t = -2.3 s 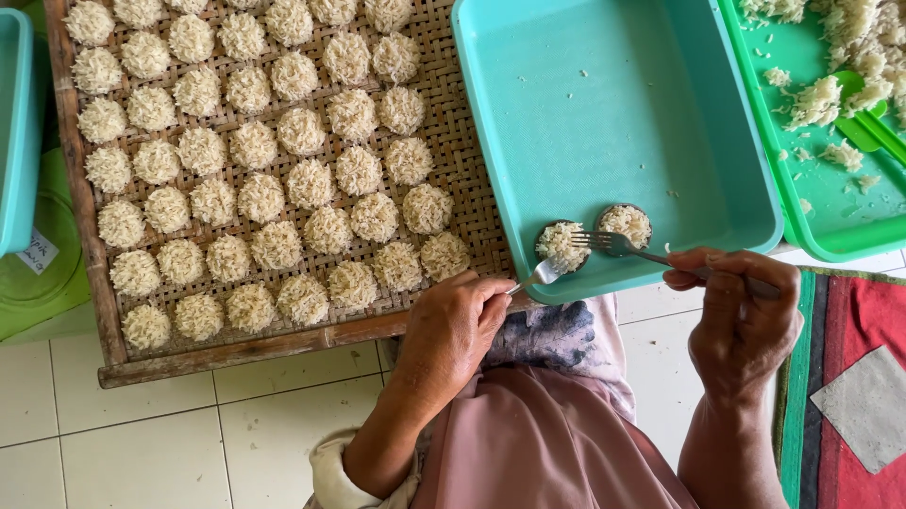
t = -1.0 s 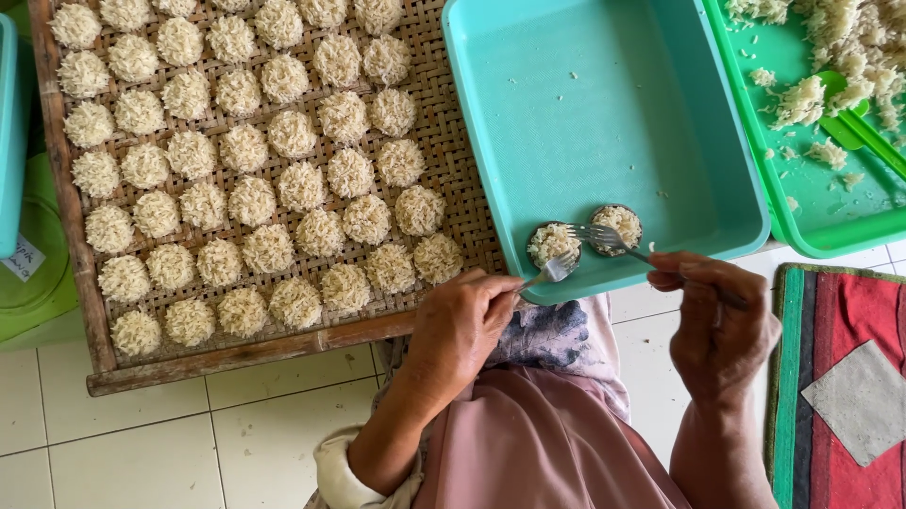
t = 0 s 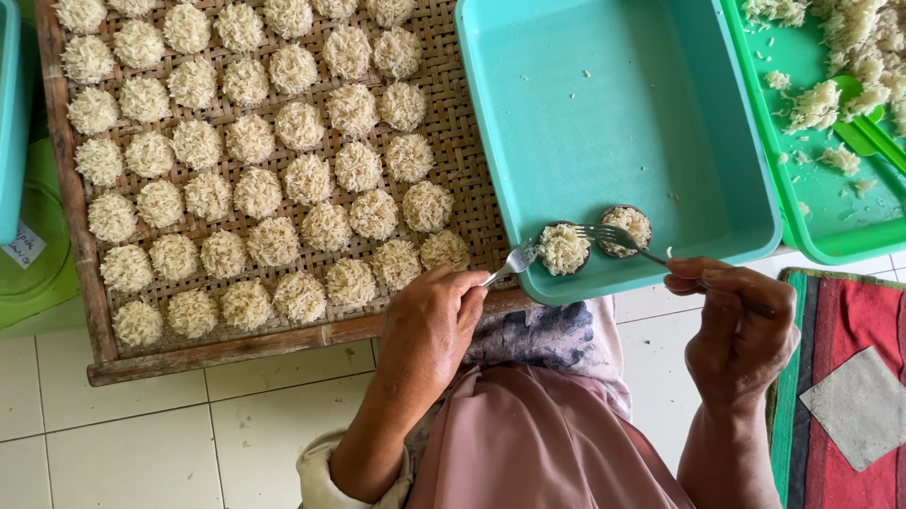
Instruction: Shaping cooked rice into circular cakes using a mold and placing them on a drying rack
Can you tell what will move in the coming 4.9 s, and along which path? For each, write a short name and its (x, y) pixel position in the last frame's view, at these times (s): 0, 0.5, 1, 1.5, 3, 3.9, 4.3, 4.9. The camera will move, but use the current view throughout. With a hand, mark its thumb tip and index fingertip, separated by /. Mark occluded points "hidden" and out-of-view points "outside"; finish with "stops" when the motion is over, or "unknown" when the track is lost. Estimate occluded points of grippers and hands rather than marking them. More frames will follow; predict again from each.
metal fork: (510, 266) (519, 272) (520, 272) (524, 276) (491, 258) (486, 268) (499, 268) (508, 270)
metal fork: (653, 257) (640, 264) (610, 273) (619, 254) (580, 236) (610, 249) (619, 253) (615, 270)
left hand: (479, 296)/(480, 279) (489, 300)/(490, 287) (491, 302)/(490, 287) (496, 301)/(495, 289) (460, 295)/(459, 275) (456, 300)/(455, 283) (466, 300)/(468, 283) (477, 302)/(478, 286)
right hand: (711, 277)/(722, 275) (706, 281)/(711, 284) (650, 287)/(662, 288) (645, 258)/(660, 249) (588, 238)/(599, 220) (637, 228)/(644, 222) (651, 236)/(650, 235) (661, 261)/(666, 256)

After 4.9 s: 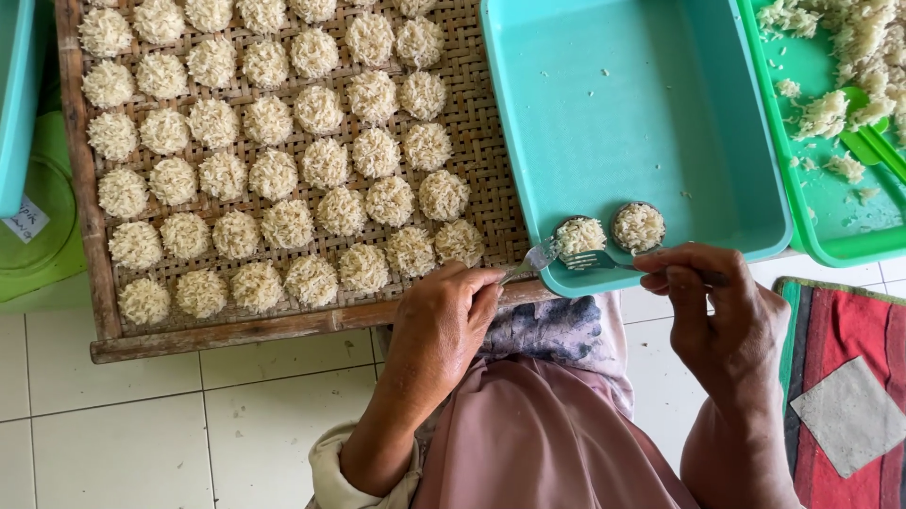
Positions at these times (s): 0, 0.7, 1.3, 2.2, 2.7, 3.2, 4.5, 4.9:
metal fork: (527, 264) (546, 272) (552, 263) (546, 267) (534, 237) (556, 192) (538, 193) (540, 193)
metal fork: (633, 267) (660, 240) (644, 239) (673, 264) (704, 251) (517, 224) (507, 219) (508, 218)
left hand: (494, 295)/(496, 280) (515, 293)/(517, 283) (519, 288)/(522, 277) (516, 288)/(516, 280) (512, 273)/(512, 251) (522, 237)/(533, 238) (508, 234)/(516, 227) (509, 236)/(517, 229)
right hand: (678, 259)/(685, 255) (709, 235)/(711, 236) (691, 248)/(692, 246) (729, 272)/(732, 272) (761, 291)/(768, 297) (595, 267)/(573, 248) (604, 223)/(592, 219) (599, 216)/(594, 219)

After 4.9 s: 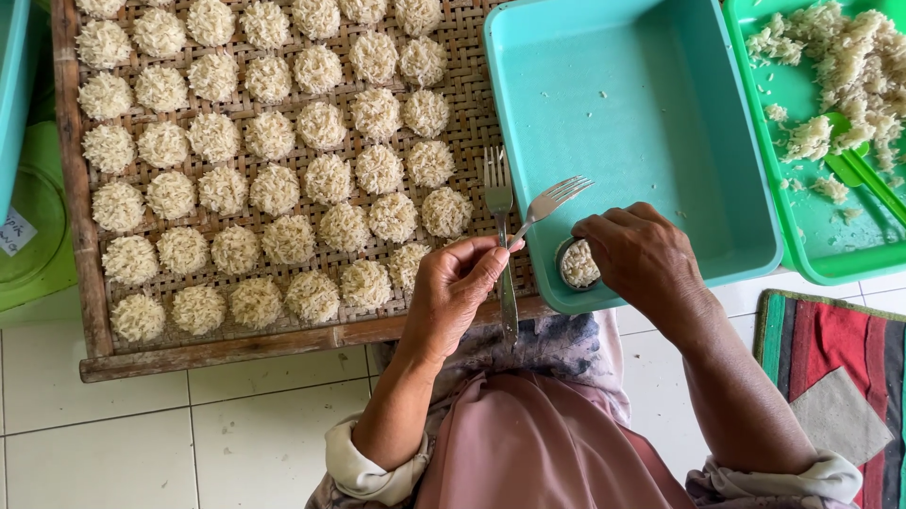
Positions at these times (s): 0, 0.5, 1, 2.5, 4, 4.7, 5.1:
metal fork: (534, 213) (542, 220) (534, 214) (546, 216) (541, 171) (526, 158) (538, 159)
metal fork: (503, 238) (510, 241) (501, 238) (513, 241) (507, 200) (498, 182) (506, 183)
metal ring mold: (580, 263) (579, 252) hidden (542, 205) stops
metal ring mold: (635, 247) (635, 247) (635, 247) (637, 246) (581, 201) stops
left hand: (503, 256)/(511, 248) (509, 261)/(516, 256) (502, 257)/(509, 248) (513, 260)/(521, 252) (511, 217)/(519, 208) (501, 198)/(511, 193) (512, 200)/(520, 196)
right hand: (590, 236)/(586, 239) (557, 278)/(568, 238) (567, 207)/(574, 172) (658, 228)/(645, 221) outside outside outside

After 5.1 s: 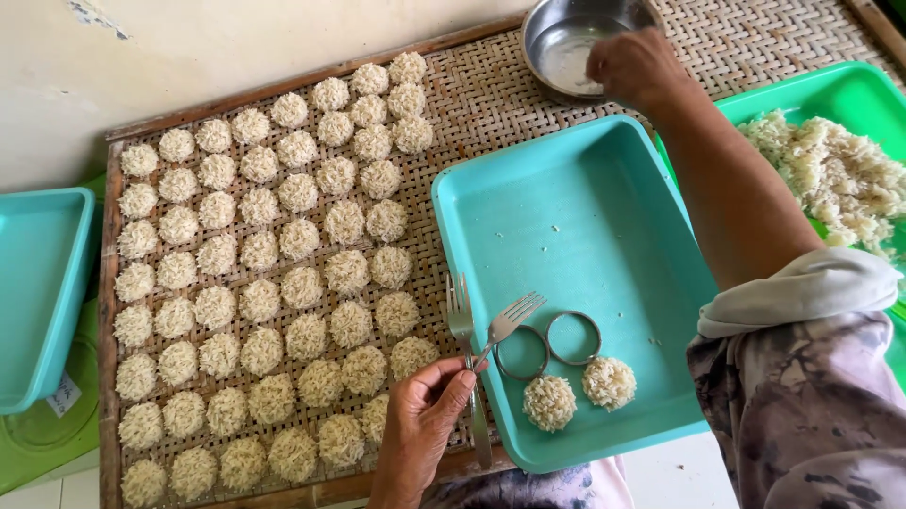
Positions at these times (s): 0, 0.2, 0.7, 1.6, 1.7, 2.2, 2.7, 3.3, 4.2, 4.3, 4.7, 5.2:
metal fork: (497, 332) (520, 334) (728, 337) (778, 255) (791, 254) (772, 119) (758, 119) (800, 110) (568, 327) (564, 331) (576, 339) (571, 346)
metal fork: (469, 361) (492, 366) (684, 365) (744, 279) (754, 274) (743, 135) (730, 134) (760, 157) (536, 355) (535, 359) (543, 366) (540, 373)
green plastic spatula: hidden hidden (882, 311) outside outside outside outside outside outside outside (899, 291) (899, 291)
pile of cooked rice: (835, 173) (835, 173) (835, 173) (835, 173) (835, 173) (835, 173) (854, 176) (782, 199) stops
left hand: (473, 381)/(485, 369) (494, 382)/(506, 375) (685, 375)/(689, 378) (745, 274)/(728, 277) (752, 273)/(734, 276) (742, 142)/(728, 145) (726, 137)/(717, 137) (762, 149)/(739, 164) (542, 371)/(534, 379) (540, 373)/(532, 379) (546, 383)/(543, 388) (543, 391)/(535, 395)
right hand: (605, 73)/(592, 74) (652, 119)/(626, 109) outside outside outside outside outside outside (758, 193)/(788, 176) (790, 204)/(825, 180) (870, 228)/(860, 198) (867, 214)/(877, 200)

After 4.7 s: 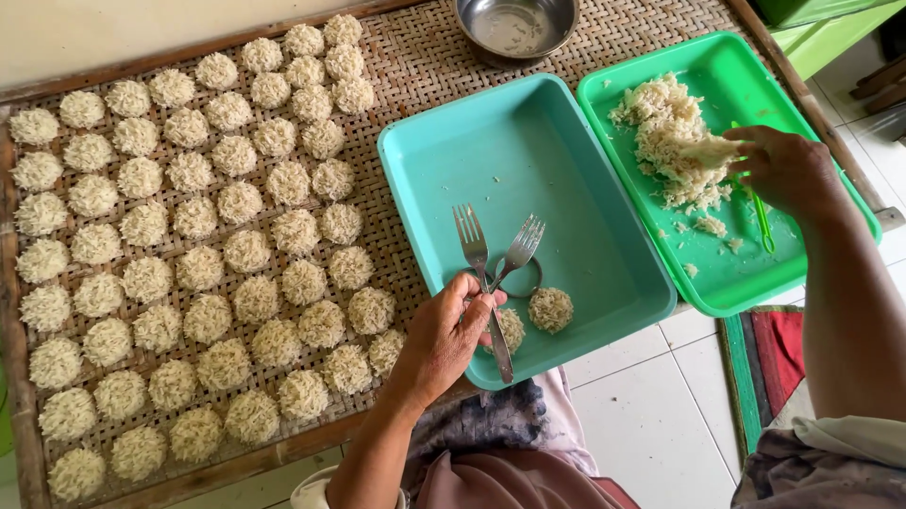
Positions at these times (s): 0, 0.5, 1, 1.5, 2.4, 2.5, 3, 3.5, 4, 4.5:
metal fork: (512, 260) (508, 268) (508, 272) (452, 261) (444, 266) (444, 266) (452, 268) (462, 267) stops
metal fork: (484, 288) (482, 295) (483, 300) (431, 294) (422, 301) (422, 301) (429, 301) (437, 300) stops
small clump of cooked rice: hidden hidden hidden (666, 174) (467, 292) stops
small clump of cooked rice: hidden hidden hidden hidden hidden hidden hidden hidden (709, 168) (746, 158)
left hand: (488, 302)/(485, 310) (485, 311)/(478, 317) (485, 316)/(481, 321) (436, 307)/(435, 312) (424, 309)/(431, 317) (426, 310)/(431, 316) (434, 311)/(433, 316) (442, 311)/(441, 315) (447, 315)/(447, 319) (447, 316)/(447, 322)
right hand: (740, 164)/(732, 141) (738, 155)/(744, 142) (683, 156)/(718, 140) (664, 191)/(669, 171) (509, 269)/(496, 267) (570, 211)/(553, 205) (656, 173)/(682, 130) (711, 165)/(737, 140) (695, 193)/(714, 150) (737, 174)/(748, 144)

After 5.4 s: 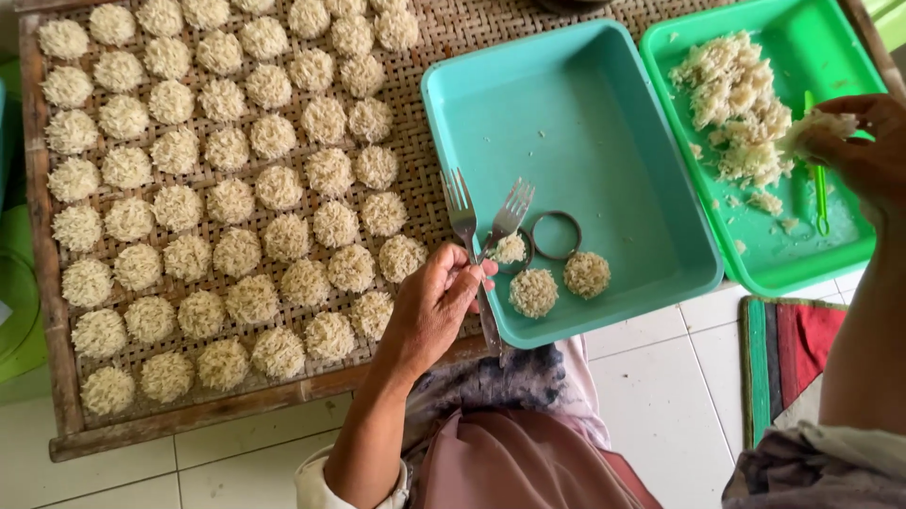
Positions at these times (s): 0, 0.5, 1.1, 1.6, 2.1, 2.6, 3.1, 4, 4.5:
metal fork: (500, 229) (499, 225) (499, 228) (499, 229) (499, 221) (494, 196) (511, 221) (532, 236) (530, 236)
metal fork: (473, 259) (473, 256) (473, 261) (473, 261) (472, 254) (473, 233) (573, 224) (643, 247) (639, 245)
small clump of cooked rice: (818, 133) (586, 216) (560, 226) stops
left hand: (479, 268)/(477, 275) (478, 269)/(479, 276) (478, 271)/(481, 277) (478, 271)/(480, 276) (475, 269)/(476, 276) (479, 250)/(480, 258) (485, 263)/(486, 257) (501, 262)/(501, 241) (502, 259)/(503, 241)
right hand: (812, 140)/(826, 107) (617, 229)/(578, 199) (577, 214)/(563, 211) (573, 221)/(572, 221) (607, 216)/(570, 190) (536, 254)/(531, 231) (622, 267)/(613, 268) (674, 250)/(682, 242) (673, 254)/(678, 249)

